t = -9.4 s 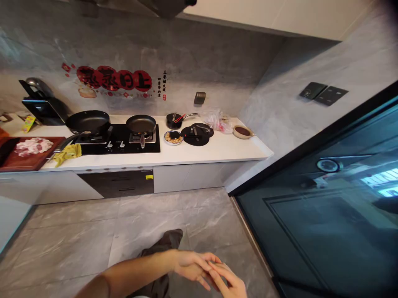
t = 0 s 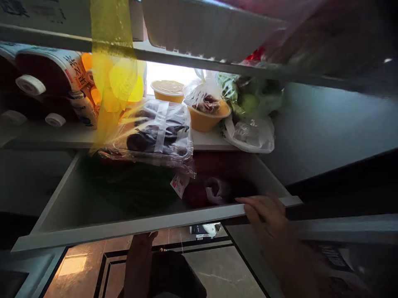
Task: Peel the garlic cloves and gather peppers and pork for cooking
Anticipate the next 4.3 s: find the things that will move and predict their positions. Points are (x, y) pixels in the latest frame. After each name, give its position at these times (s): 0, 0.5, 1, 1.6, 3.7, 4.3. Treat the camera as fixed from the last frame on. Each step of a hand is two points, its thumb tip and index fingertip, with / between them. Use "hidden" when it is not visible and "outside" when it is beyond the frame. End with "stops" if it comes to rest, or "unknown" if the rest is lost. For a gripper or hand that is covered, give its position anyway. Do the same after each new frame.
white refrigerator drawer: (165, 217) (158, 219) (153, 221) (145, 225) (169, 213) (172, 221)
red mesh bag of produce: (215, 180) (215, 180) (206, 186) (201, 184) (196, 173) (215, 171)
right hand: (245, 206)/(236, 201) (220, 176)/(213, 160) (203, 169)/(196, 157) (203, 176)/(195, 163) (203, 177)/(214, 173) (153, 204)/(154, 187)

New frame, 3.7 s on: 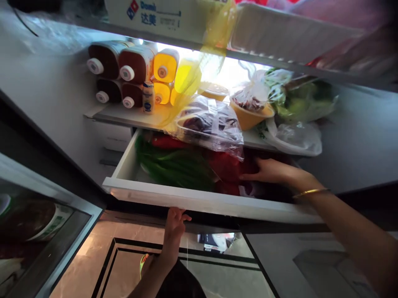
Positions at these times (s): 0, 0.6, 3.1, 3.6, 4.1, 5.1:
white refrigerator drawer: (208, 199) (208, 208) (216, 199) stops
green mesh bag of peppers: (177, 167) (178, 166) hidden (234, 253) (210, 295) outside
red mesh bag of produce: (233, 170) (257, 170) stops
left hand: (183, 222)/(179, 216) (183, 229)/(180, 215) (231, 295)/(222, 207) (216, 276)/(212, 223) outside/(204, 251) outside
right hand: (242, 174)/(252, 172) (200, 184)/(198, 172) unknown

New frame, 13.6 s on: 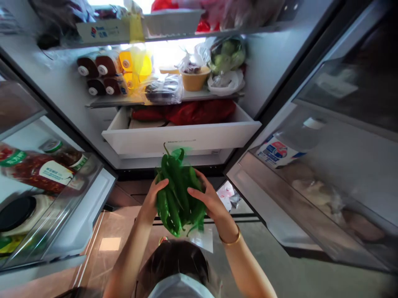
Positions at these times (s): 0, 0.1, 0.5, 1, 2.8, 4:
green mesh bag of peppers: (179, 195) (178, 192) (168, 114) (147, 107) (151, 126) (148, 116)
right hand: (188, 189)/(191, 171) (182, 198)/(185, 173) (175, 120)/(168, 85) (159, 107)/(149, 95) (155, 127)/(156, 127) (153, 119)/(155, 117)

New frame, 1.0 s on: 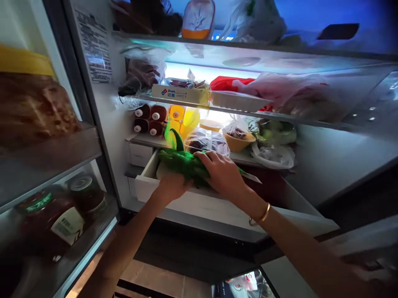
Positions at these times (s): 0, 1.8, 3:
green mesh bag of peppers: (187, 164) (182, 181) (182, 169)
left hand: (191, 180)/(187, 179) (157, 171)/(162, 172) (175, 169)/(168, 173)
right hand: (203, 170)/(195, 155) (189, 187)/(185, 182) (186, 175)/(185, 169)

